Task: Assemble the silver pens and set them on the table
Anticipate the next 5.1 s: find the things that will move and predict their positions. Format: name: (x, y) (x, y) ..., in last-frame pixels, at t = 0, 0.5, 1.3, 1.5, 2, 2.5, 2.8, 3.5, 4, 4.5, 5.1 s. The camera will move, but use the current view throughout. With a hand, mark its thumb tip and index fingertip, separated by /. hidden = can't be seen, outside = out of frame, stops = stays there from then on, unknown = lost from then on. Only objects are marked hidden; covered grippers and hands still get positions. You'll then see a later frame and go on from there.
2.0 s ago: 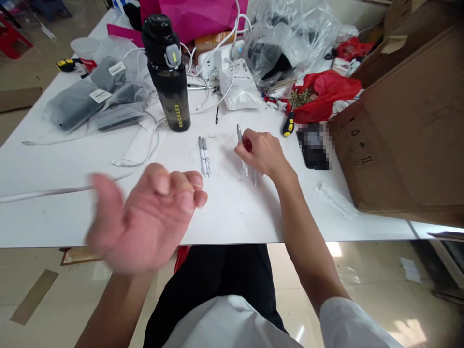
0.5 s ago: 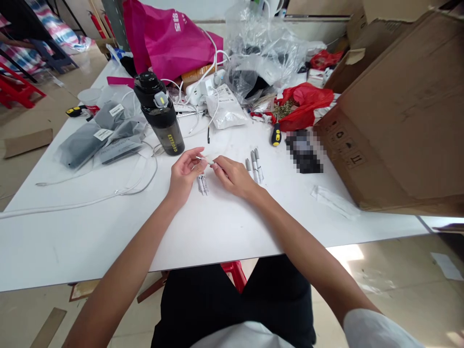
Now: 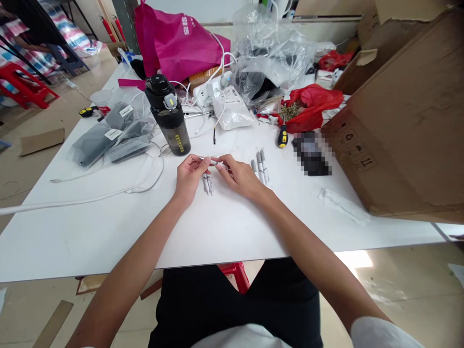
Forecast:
left hand: (211, 158)/(205, 163) (210, 156)/(202, 164) (203, 151)/(198, 159) (197, 149)/(193, 157) (189, 146)/(188, 155) (217, 163)/(214, 161) (217, 162)/(212, 160) (217, 163)/(213, 160) (214, 161)/(212, 160) (209, 159)/(209, 156) (207, 157)/(207, 154)
right hand: (217, 168)/(217, 166) (219, 165)/(216, 166) (221, 164)/(218, 163) (221, 164)/(219, 162) (223, 162)/(222, 162) (216, 171)/(221, 166) (218, 168)/(218, 168) (218, 167)/(219, 167) (218, 166)/(219, 168) (217, 161)/(221, 170) (224, 153)/(224, 169)

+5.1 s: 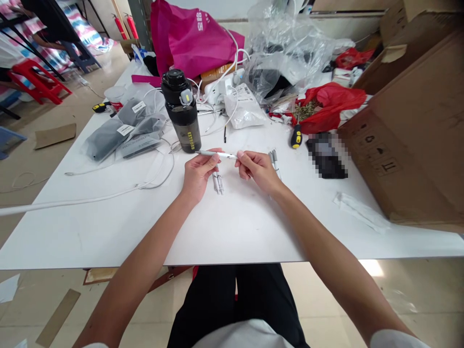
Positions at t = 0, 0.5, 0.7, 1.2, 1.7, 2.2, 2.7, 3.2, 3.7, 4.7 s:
silver pen: (224, 155) (223, 156) (221, 155) (229, 156) (239, 202) (256, 248) (241, 173) (238, 172) (231, 161) (237, 166)
left hand: (220, 155)/(220, 152) (223, 156)/(222, 153) (220, 155)/(220, 152) (227, 160)/(230, 157) (244, 174)/(244, 174) (270, 224)/(250, 227) (239, 169)/(250, 184) (239, 169)/(242, 168) (214, 149)/(219, 150) (226, 157)/(223, 151)
right hand: (238, 150)/(237, 168) (244, 144)/(238, 163) (239, 151)/(238, 160) (243, 142)/(244, 168) (287, 157)/(286, 163) (267, 229)/(264, 222) (234, 205)/(235, 185) (244, 201)/(248, 197) (242, 169)/(237, 162) (247, 164)/(244, 180)

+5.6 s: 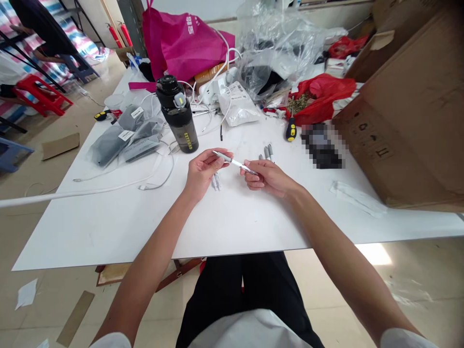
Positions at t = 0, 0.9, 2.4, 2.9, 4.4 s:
left hand: (226, 160)/(226, 153) (226, 154)/(217, 163) (221, 152)/(214, 158) (233, 160)/(229, 159) (235, 162)/(233, 160)
right hand: (244, 161)/(243, 175) (240, 168)/(240, 169) (241, 168)/(241, 163) (240, 168)/(241, 166) (240, 168)/(244, 172)

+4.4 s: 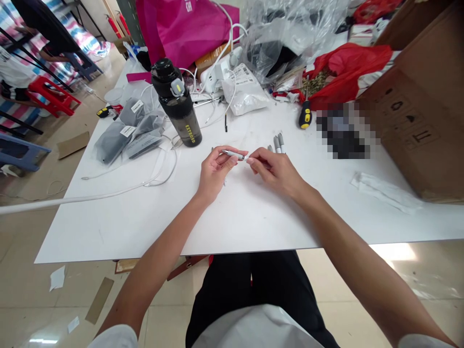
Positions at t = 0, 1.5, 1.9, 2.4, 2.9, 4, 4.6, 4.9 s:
silver pen: (245, 159) (243, 157) (248, 155) (257, 149) (286, 141) (305, 143) (225, 162) (237, 169)
left hand: (240, 156)/(238, 153) (237, 153)/(235, 152) (237, 154)/(233, 153) (241, 158)/(240, 153) (250, 163)/(243, 147) (256, 173)/(252, 155) (212, 139)/(220, 143) (221, 144)/(230, 150)
right hand: (246, 162)/(251, 165) (251, 155)/(250, 167) (252, 159)/(253, 158) (262, 151)/(258, 144) (305, 115)/(290, 137) (352, 106)/(314, 151) (316, 154)/(337, 141) (301, 139)/(317, 122)

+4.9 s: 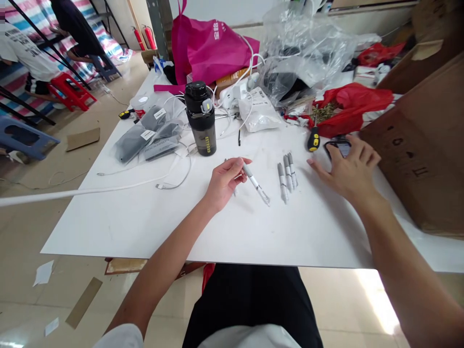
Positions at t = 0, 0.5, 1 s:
left hand: (244, 158)/(249, 164) (239, 157)/(240, 162) (241, 170)/(244, 160)
right hand: (311, 160)/(326, 146) (245, 168)/(240, 164) (252, 172)/(245, 169)

